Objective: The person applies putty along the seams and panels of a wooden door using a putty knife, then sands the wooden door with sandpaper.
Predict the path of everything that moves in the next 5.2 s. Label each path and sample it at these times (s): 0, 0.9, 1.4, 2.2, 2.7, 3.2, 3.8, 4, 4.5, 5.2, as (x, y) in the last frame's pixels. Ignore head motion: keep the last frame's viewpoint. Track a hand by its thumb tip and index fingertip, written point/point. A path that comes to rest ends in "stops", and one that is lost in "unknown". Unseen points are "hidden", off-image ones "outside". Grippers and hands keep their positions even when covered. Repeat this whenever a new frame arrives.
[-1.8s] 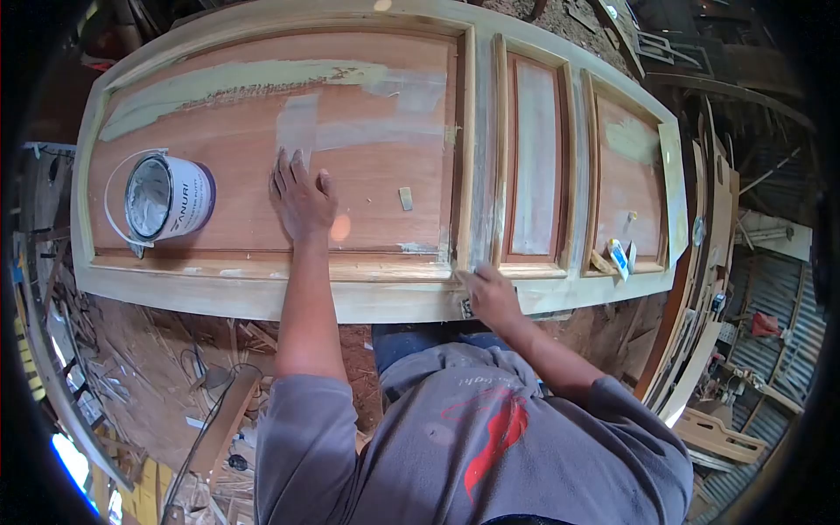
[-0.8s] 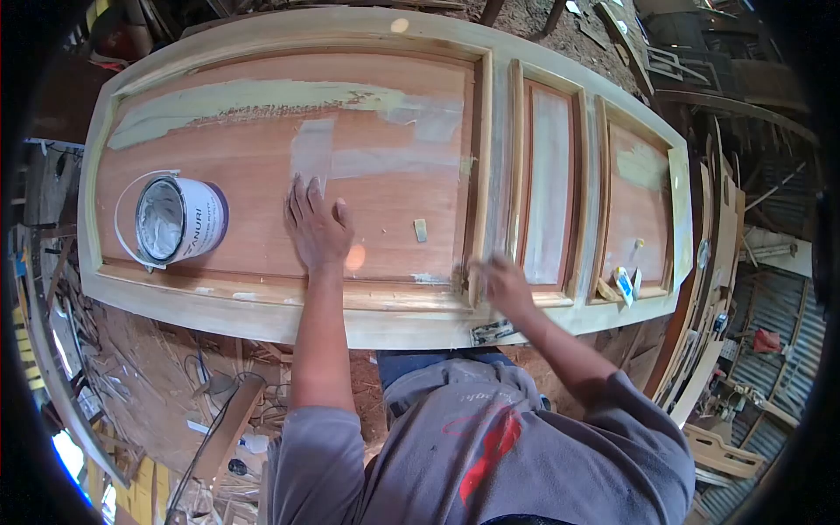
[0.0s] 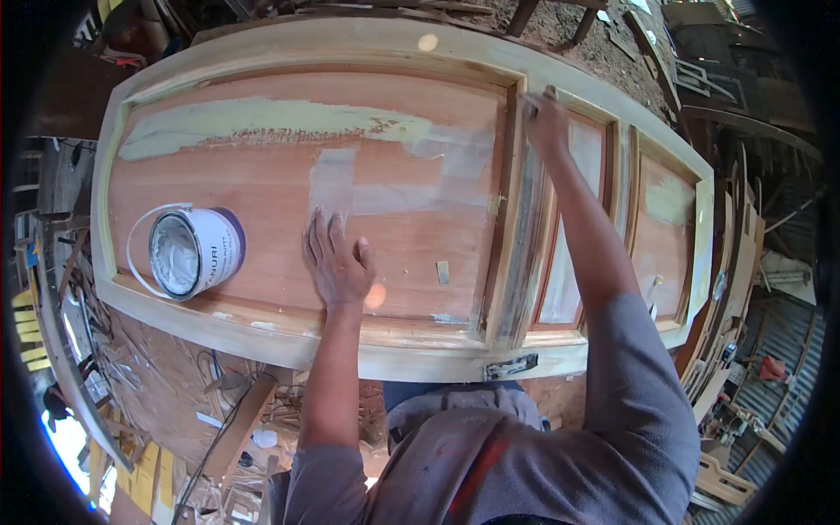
folded gray-white sandpaper: (529, 102) (490, 359) (551, 402) (525, 434) (512, 382) (520, 309) (518, 214) (515, 280) (518, 230) (516, 199)
left hand: (363, 238)/(336, 213) (366, 246)/(337, 221) (519, 367)/(519, 363) (522, 408)/(534, 396) (523, 388)/(513, 367) (524, 310)/(520, 286) (538, 232)/(513, 202) (532, 292)/(512, 257) (545, 251)/(515, 212) (540, 227)/(514, 183)
right hand: (526, 105)/(518, 93) (494, 366)/(486, 352) (562, 398)/(562, 382) (527, 449)/(536, 419) (632, 288)/(639, 274) (627, 222)/(651, 205) (617, 217)/(640, 199) stops

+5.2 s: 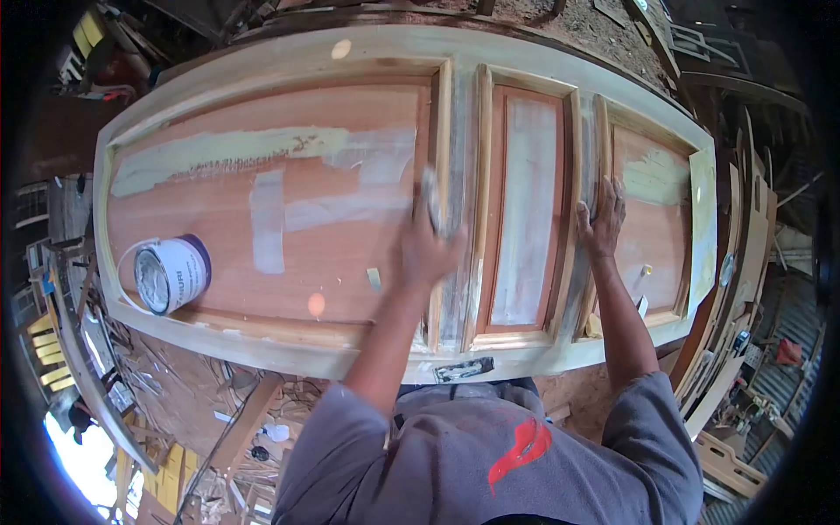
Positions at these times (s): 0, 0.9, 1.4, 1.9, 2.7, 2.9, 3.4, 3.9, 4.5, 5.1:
folded gray-white sandpaper: (432, 199) (430, 223) (440, 218) (448, 160) (450, 141) (457, 83) (455, 84) (451, 101) (444, 269) (433, 320)
left hand: (463, 227)/(429, 182) (466, 250)/(432, 207) (472, 243)/(439, 188) (481, 185)/(444, 131) (471, 173)/(439, 123) (480, 120)/(446, 81) (482, 129)/(453, 95) (478, 142)/(441, 97) (463, 296)/(432, 248) (453, 338)/(426, 303)

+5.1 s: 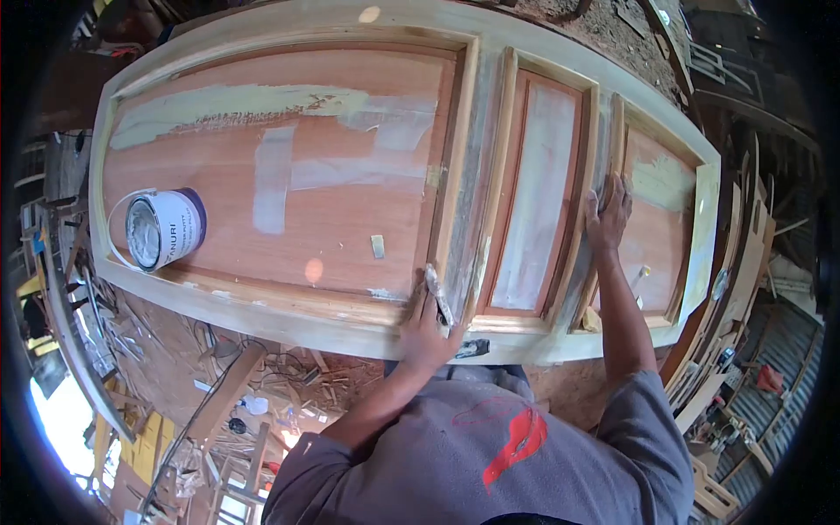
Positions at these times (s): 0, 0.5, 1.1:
folded gray-white sandpaper: (437, 294) (436, 310) (444, 353)
left hand: (456, 314)/(432, 275) (453, 319)/(431, 293) (449, 361)/(444, 344)
right hand: (589, 195)/(617, 176) (595, 194)/(623, 179) (614, 219)/(631, 204)

